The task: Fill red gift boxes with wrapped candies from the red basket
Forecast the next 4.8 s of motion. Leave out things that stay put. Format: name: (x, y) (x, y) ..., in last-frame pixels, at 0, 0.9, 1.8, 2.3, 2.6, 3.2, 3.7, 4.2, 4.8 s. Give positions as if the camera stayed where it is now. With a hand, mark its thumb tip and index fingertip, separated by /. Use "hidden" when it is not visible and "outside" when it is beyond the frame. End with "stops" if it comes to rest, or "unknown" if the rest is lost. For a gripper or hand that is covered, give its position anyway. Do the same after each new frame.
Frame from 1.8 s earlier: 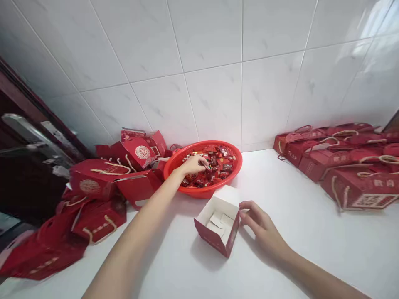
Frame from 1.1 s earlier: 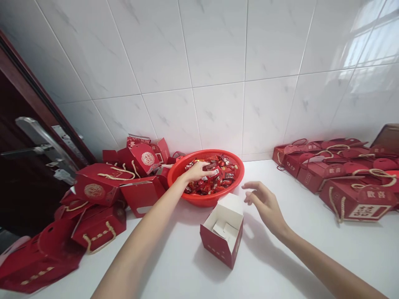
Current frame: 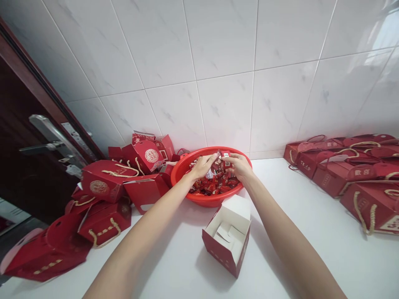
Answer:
handful of wrapped candies: (222, 159) (224, 159) (231, 156) (231, 155) (224, 159) (226, 164) (228, 165) (229, 166) (239, 179)
left hand: (218, 154)/(217, 165) (216, 153)/(216, 158) (219, 175)/(220, 176) (216, 168)/(218, 165) (217, 170)/(207, 159) (219, 180)/(216, 170) (221, 180)/(216, 170) (221, 182)/(216, 168) (226, 222)/(224, 230)
right hand: (219, 159)/(224, 156) (224, 156)/(228, 153) (230, 152)/(235, 151) (230, 150)/(234, 150) (224, 154)/(226, 153) (217, 163)/(226, 162) (221, 164)/(228, 164) (221, 166)/(230, 165) (232, 180)/(237, 178)

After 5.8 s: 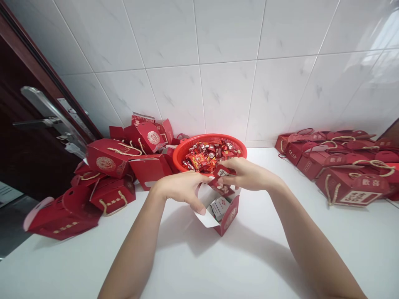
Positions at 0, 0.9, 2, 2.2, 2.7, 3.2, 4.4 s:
small red gift box with fold-over flaps: (219, 209) (220, 209) (234, 220) (234, 219) (237, 220) (243, 218) outside
handful of wrapped candies: (222, 180) (218, 205) (218, 205) hidden hidden hidden hidden
left hand: (205, 211)/(212, 193) (205, 213)/(216, 182) (226, 220)/(233, 185) (235, 210)/(240, 176) (240, 205)/(236, 202) (250, 214)/(241, 203) (248, 233)/(247, 225)
right hand: (219, 181)/(230, 180) (217, 177)/(220, 180) (255, 209)/(244, 204) (256, 212)/(244, 207) (252, 207)/(248, 197) (258, 204)/(257, 191) outside

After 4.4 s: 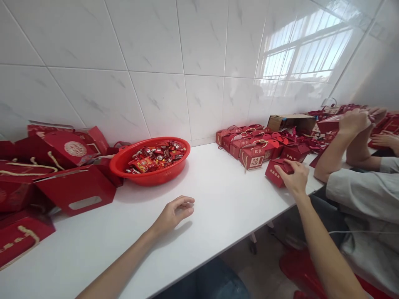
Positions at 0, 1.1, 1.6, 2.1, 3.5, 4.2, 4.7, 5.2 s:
red gift box with rope handles and gold emblem: (16, 183) (16, 183) (16, 183) hidden (194, 193) (178, 202) (174, 199) (174, 199)
left hand: (193, 208)/(194, 205) (143, 195)/(146, 193) outside unknown
right hand: (275, 164)/(281, 160) (201, 196)/(194, 189) (194, 216)/(185, 215) (193, 216)/(186, 217) (206, 182)/(199, 171) (191, 194)/(185, 181) (183, 156)/(181, 156) (174, 161)/(174, 168)

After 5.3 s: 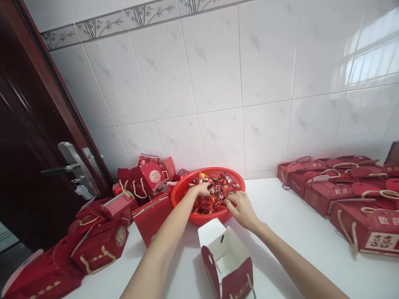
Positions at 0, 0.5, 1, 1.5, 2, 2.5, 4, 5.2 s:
handful of wrapped candies: hidden hidden hidden hidden (224, 182) (237, 178) (232, 181) (231, 186)
left hand: (210, 198)/(214, 188) (209, 180)/(212, 178) (207, 177)/(210, 176) (207, 186)/(212, 186) (216, 180)/(219, 176) (222, 206)/(224, 201) (226, 178)/(225, 174) (206, 203)/(208, 198)
right hand: (228, 200)/(228, 210) (228, 200)/(230, 211) (227, 200)/(230, 211) (228, 201)/(231, 212) (221, 191)/(221, 179) (231, 180)/(234, 179) (228, 178)/(227, 177) (227, 178)/(229, 180)

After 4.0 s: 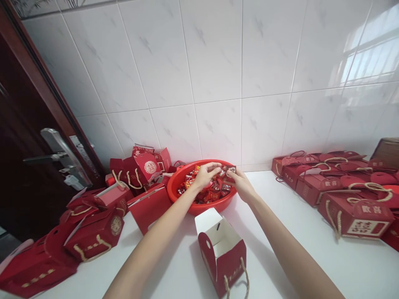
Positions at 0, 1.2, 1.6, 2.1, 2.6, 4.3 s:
left hand: (223, 169)/(222, 166) (203, 194)/(205, 189) (202, 180)/(204, 176) (191, 176)/(196, 179) (193, 184)/(192, 184) (209, 163)/(208, 167)

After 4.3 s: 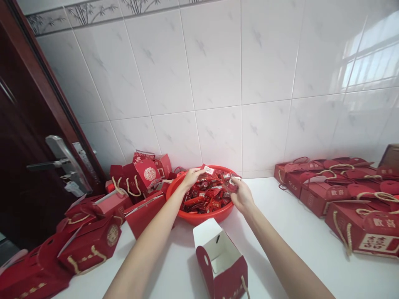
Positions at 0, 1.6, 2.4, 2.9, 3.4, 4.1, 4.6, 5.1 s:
red gift box with rope handles and gold emblem: (221, 262) (221, 262) (221, 262) (221, 262) (221, 262) (221, 262) (221, 262) (227, 283)
handful of wrapped candies: (231, 183) (231, 184) (228, 185) (227, 197) (219, 243) (218, 268) stops
large orange-red candy packet: hidden hidden (198, 193) (194, 212) (184, 213) (187, 211) (225, 205) (204, 241)
left hand: (209, 169)/(209, 174) (204, 184)/(203, 177) (197, 182)/(192, 192) (200, 200)/(195, 208) (190, 200)/(186, 208) (192, 199)/(191, 204) unknown
right hand: (229, 175)/(232, 176) (226, 176)/(228, 177) (224, 177)/(228, 178) (218, 196)/(224, 200) (214, 227)/(225, 228) (207, 216)/(213, 216) (229, 205)/(232, 205) (224, 247)/(224, 238)

